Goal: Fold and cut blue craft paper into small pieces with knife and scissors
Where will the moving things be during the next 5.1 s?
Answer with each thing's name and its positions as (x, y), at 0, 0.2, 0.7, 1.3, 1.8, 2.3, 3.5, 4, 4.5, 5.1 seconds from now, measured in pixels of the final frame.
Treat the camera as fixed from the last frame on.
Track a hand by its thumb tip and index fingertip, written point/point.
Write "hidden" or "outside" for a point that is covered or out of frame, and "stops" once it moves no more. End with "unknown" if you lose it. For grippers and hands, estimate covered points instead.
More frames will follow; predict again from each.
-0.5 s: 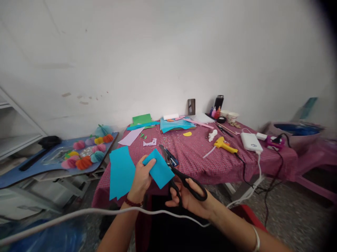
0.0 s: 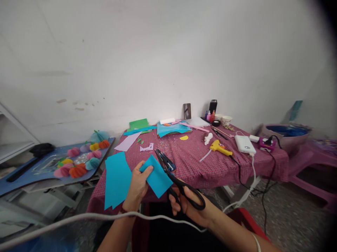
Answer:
black scissors: (180, 186) (179, 186) (187, 166) (192, 156) (198, 157) stops
small blue paper piece: (157, 176) (157, 176) (151, 170) (150, 172) (159, 175) (163, 176) (178, 163) (185, 162) (183, 174) (174, 165)
small blue paper piece: hidden hidden hidden hidden hidden hidden (157, 184) (146, 169) stops
left hand: (154, 166)/(149, 164) (154, 166)/(149, 165) (147, 162)/(145, 159) (147, 165)/(148, 163) (157, 168)/(157, 167) (160, 171)/(161, 170) (162, 170)/(165, 171) (149, 158)/(148, 155) (172, 174)/(173, 169) (172, 175)/(168, 164)
right hand: (185, 189)/(173, 190) (183, 188)/(174, 191) (185, 172)/(182, 163) (196, 159)/(193, 155) (171, 177)/(166, 173) (168, 182)/(170, 178) (183, 160)/(185, 166) (184, 161)/(190, 169) (184, 167)/(180, 174) (191, 167)/(183, 164)

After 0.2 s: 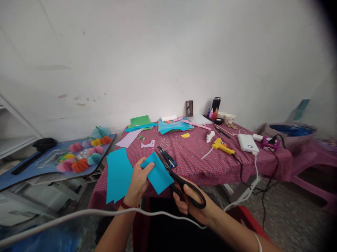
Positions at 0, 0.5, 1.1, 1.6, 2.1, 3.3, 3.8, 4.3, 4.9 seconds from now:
black scissors: (181, 183) (189, 163) (194, 153) (199, 154) stops
small blue paper piece: (158, 173) (152, 166) (151, 168) (161, 171) (164, 173) (179, 160) (187, 159) (185, 172) (176, 162)
small blue paper piece: hidden hidden hidden hidden hidden (159, 180) (148, 166) stops
left hand: (155, 163)/(150, 161) (148, 158)/(147, 155) (149, 161)/(149, 159) (158, 165)/(158, 164) (161, 167)/(162, 167) (163, 166)/(166, 167) (151, 155)/(149, 152) (174, 171)/(175, 166) (174, 171)/(170, 161)
right hand: (185, 185)/(176, 188) (187, 169)/(183, 160) (197, 157)/(194, 153) (173, 174)/(168, 170) (170, 179)/(171, 175) (185, 158)/(186, 163) (186, 159)/(192, 166) (185, 165)/(182, 171) (193, 164)/(185, 161)

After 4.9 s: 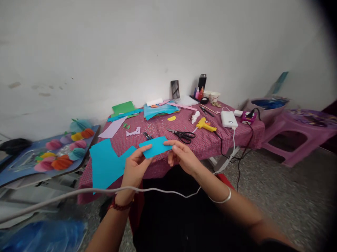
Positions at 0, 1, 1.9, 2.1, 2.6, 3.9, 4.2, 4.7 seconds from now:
small blue paper piece: (155, 147) (166, 151) (159, 156) (160, 158) (163, 159) (163, 154) (159, 172) (161, 160)
left hand: (154, 156)/(150, 146) (155, 157)/(158, 152) (149, 157)/(151, 156) (149, 158)/(151, 157) (153, 180)/(150, 165) (145, 158)/(150, 165) (155, 168)/(158, 167) (158, 160)/(158, 163)
right hand: (172, 147)/(165, 144) (169, 153)/(167, 141) (172, 158)/(166, 142) (168, 162)/(162, 157) (174, 165)/(169, 159) (172, 152)/(174, 155) (171, 170)/(173, 169) (165, 159)/(159, 156)

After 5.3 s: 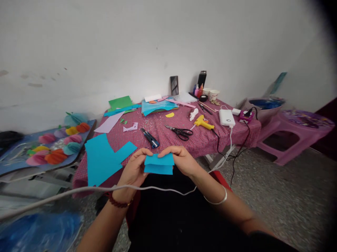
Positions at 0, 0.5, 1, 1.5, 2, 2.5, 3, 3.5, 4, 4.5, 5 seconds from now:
small blue paper piece: (159, 164) (162, 157) (162, 157) (160, 157) (159, 155) (168, 164) (159, 177) (160, 169) (164, 170) (150, 158) (159, 175)
left hand: (152, 157)/(150, 156) (151, 151)/(159, 155) (154, 151)/(159, 166) (155, 153)/(156, 163) (152, 152)/(155, 161) (161, 168)/(159, 175) (162, 167)/(152, 177) (159, 164)/(152, 171) (162, 167)/(152, 176) (146, 154)/(139, 165) (159, 161)/(148, 172)
right hand: (165, 157)/(159, 157) (173, 153)/(162, 156) (173, 155)/(160, 157) (170, 155)/(157, 151) (170, 152)/(162, 152) (163, 169)/(169, 166) (155, 180)/(159, 178) (157, 172)/(167, 169) (160, 162)/(168, 166) (174, 141)/(175, 148) (159, 168)/(165, 169)

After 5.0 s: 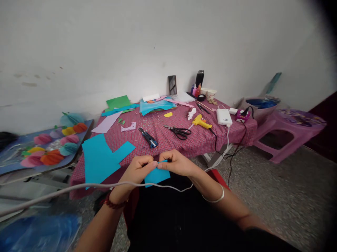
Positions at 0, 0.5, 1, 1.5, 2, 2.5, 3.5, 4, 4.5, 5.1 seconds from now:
small blue paper piece: (157, 174) (160, 159) (154, 126) stops
small blue paper piece: (124, 152) (124, 152) (127, 150) (126, 148) (127, 143) (154, 142) (159, 151) (160, 152) (160, 153) (159, 155)
left hand: (157, 161)/(146, 171) (143, 152)/(132, 164) (127, 158)/(128, 148) (118, 155)/(124, 150) (128, 143)/(130, 148) (149, 152)/(146, 139) (153, 155)/(158, 148) (159, 166)/(163, 149) (156, 155)/(161, 151) (155, 154)/(160, 154)
right hand: (157, 167)/(163, 168) (163, 150)/(167, 156) (162, 124)/(162, 126) (163, 146)/(160, 144) (159, 149)/(157, 147) (164, 147)/(163, 146) (162, 151)/(167, 155) (163, 150)/(167, 155) (163, 151)/(167, 156) (166, 146)/(167, 149)

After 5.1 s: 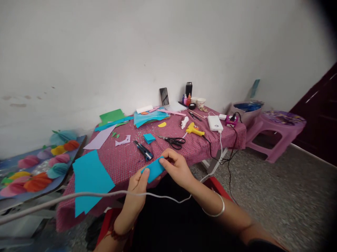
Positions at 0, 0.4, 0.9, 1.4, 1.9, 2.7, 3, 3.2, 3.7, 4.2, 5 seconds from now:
small blue paper piece: (154, 170) (155, 186) (152, 179) (153, 178) (158, 179) (153, 178) (151, 177) (134, 166) (145, 172) (147, 188) (118, 184)
left hand: (150, 169)/(155, 168) (157, 178)/(151, 188) (150, 172)/(146, 184) (151, 172)/(152, 178) (161, 182)/(157, 191) unknown
right hand: (160, 159)/(161, 163) (154, 172)/(159, 176) (153, 167)/(158, 170) (150, 173)/(155, 174) (155, 167)/(162, 175) (155, 170)/(151, 179) (152, 172)/(153, 182) (144, 181)/(149, 193) (152, 169)/(159, 180) (149, 180)/(159, 185) (162, 160)/(162, 169)

